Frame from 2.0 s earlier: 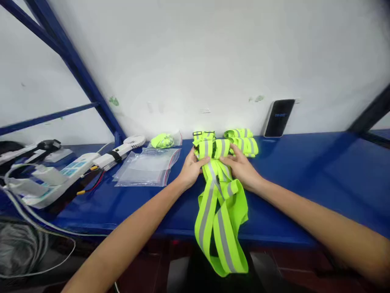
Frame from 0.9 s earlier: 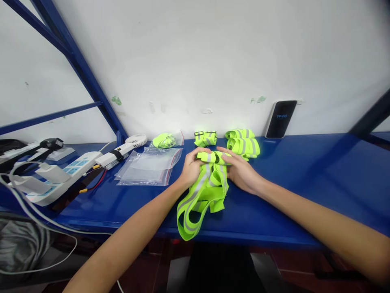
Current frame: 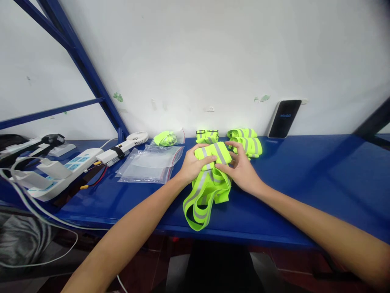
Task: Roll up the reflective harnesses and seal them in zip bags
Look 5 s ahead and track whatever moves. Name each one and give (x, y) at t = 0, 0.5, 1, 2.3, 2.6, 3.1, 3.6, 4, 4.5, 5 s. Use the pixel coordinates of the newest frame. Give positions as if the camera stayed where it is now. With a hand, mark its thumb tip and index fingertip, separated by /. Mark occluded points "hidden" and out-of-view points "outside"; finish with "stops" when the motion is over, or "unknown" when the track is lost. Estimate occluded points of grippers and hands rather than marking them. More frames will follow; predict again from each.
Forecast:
neon yellow reflective harness: (210, 173) (204, 166) (207, 168) (213, 163) (217, 159) stops
left hand: (218, 158)/(210, 149) (204, 148)/(196, 140) (211, 152)/(203, 143) (217, 159)/(209, 139) (221, 161)/(211, 143) (219, 165)/(214, 151) (220, 167)/(215, 152) (212, 148)/(221, 153) (223, 162)/(223, 155) (221, 164)/(218, 155)
right hand: (217, 164)/(225, 146) (216, 164)/(212, 163) (214, 169)/(221, 160) (226, 158)/(224, 146) (226, 157)/(228, 143) (225, 157)/(225, 144) (226, 161)/(227, 142) (227, 164)/(229, 142) (229, 166)/(228, 142) (224, 162)/(225, 145)

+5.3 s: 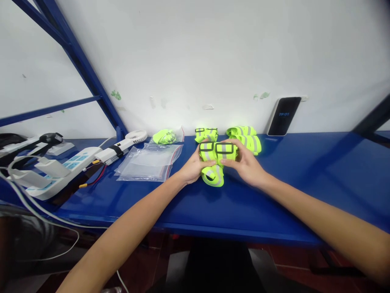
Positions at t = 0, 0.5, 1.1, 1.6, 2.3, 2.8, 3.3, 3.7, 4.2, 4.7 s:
neon yellow reflective harness: (216, 158) (216, 160) (214, 163) (219, 162) (227, 154) (222, 159) (225, 157) (230, 158) (226, 163) (223, 165)
left hand: (219, 163)/(210, 139) (211, 159)/(210, 142) (212, 154)/(208, 138) (209, 148)/(214, 141) (226, 170)/(213, 141) (226, 170)/(213, 147) (235, 168)/(213, 157) (224, 158)/(220, 152) unknown
right hand: (221, 161)/(222, 145) (220, 169)/(220, 156) (226, 171)/(213, 168) (220, 171)/(213, 156) (228, 147)/(227, 144) (221, 154)/(223, 146) (228, 148)/(230, 147) (228, 143)/(231, 145) (221, 151)/(226, 150) (219, 153)/(224, 150)

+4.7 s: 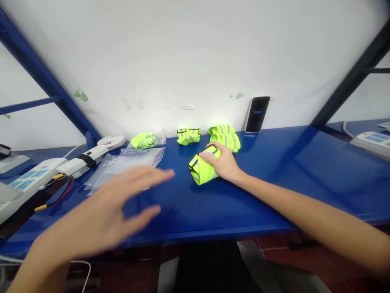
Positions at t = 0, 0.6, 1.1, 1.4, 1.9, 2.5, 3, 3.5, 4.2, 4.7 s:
neon yellow reflective harness: (205, 166) (207, 163) (216, 154) (214, 156) (209, 159) (207, 161) (201, 164) (198, 164) (177, 165) (185, 191)
clear zip bag with red seal: (128, 163) (142, 157) (172, 157) (178, 159) (180, 162) (181, 161) (178, 164) (178, 165) (182, 164) (192, 186)
right hand: (200, 154)/(205, 151) (202, 149)/(206, 148) (214, 139)/(216, 138) (212, 140)/(213, 140) (213, 140)/(211, 145) (213, 148)/(210, 146) (206, 158)/(208, 149) (203, 158)/(211, 154) (204, 167)/(204, 173) (210, 153)/(201, 175)

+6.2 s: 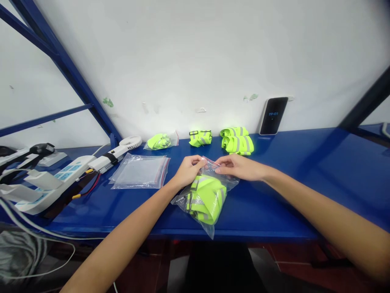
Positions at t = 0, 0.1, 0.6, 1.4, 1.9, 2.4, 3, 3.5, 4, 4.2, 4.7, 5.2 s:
left hand: (209, 161)/(208, 167) (210, 162)/(209, 167) (209, 161)/(207, 167) (212, 165)/(209, 167) (212, 164)/(209, 166) (214, 165)/(212, 169) (213, 168)/(212, 169) (212, 164)/(212, 168) stops
right hand: (216, 172)/(214, 172) (215, 167)/(216, 173) (213, 165)/(212, 168) stops

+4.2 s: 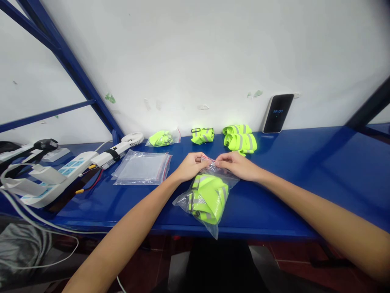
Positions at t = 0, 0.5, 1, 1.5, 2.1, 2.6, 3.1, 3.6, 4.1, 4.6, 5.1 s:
neon yellow reflective harness: (208, 199) (209, 198) (208, 198) (209, 198) (209, 198) (210, 200) (158, 169) (159, 131) stops
neon yellow reflective harness: (202, 135) (202, 135) (202, 135) (202, 135) (202, 135) (202, 135) (202, 135) (202, 135) (200, 139) (210, 168) (215, 177)
clear zip bag with red seal: (208, 194) (208, 193) (208, 193) (208, 193) (208, 193) (211, 194) (163, 161) (164, 130) stops
left hand: (213, 162)/(210, 164) (213, 163)/(213, 163) (212, 160)/(212, 163) (214, 162)/(213, 164) (213, 164)/(211, 165) (213, 164)/(212, 167) (204, 152)/(212, 161) (210, 162)/(214, 170) (202, 153)/(208, 153) (201, 170)/(211, 158) (205, 160)/(204, 140)
right hand: (216, 164)/(216, 170) (215, 164)/(216, 169) (214, 163)/(216, 169) (214, 165)/(216, 168) (220, 167)/(223, 172) (233, 176)/(250, 179) (180, 116)/(180, 130) (179, 124)/(180, 128) (201, 142)/(200, 134) (222, 174)/(208, 158) (216, 166)/(211, 158)

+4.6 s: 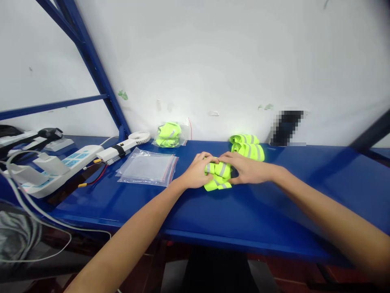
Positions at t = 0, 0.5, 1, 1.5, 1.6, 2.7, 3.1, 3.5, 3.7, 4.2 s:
neon yellow reflective harness: (218, 175) (223, 185) (227, 188) (229, 190) (229, 203) (225, 212) (218, 209) (226, 209) stops
left hand: (209, 176)/(220, 165) (217, 166)/(216, 146) (214, 161)/(213, 148) (214, 160)/(213, 153) (207, 151)/(206, 154) (212, 158)/(212, 152) (210, 151)/(208, 160) (224, 170)/(226, 161) (220, 160)/(221, 158) (219, 161)/(220, 157)
right hand: (230, 182)/(217, 164) (226, 174)/(221, 165) (227, 165)/(223, 149) (227, 165)/(221, 154) (228, 178)/(216, 159) (229, 152)/(220, 151) (223, 166)/(219, 158) (226, 159)/(221, 153) (224, 161)/(220, 155) (225, 162)/(221, 158)

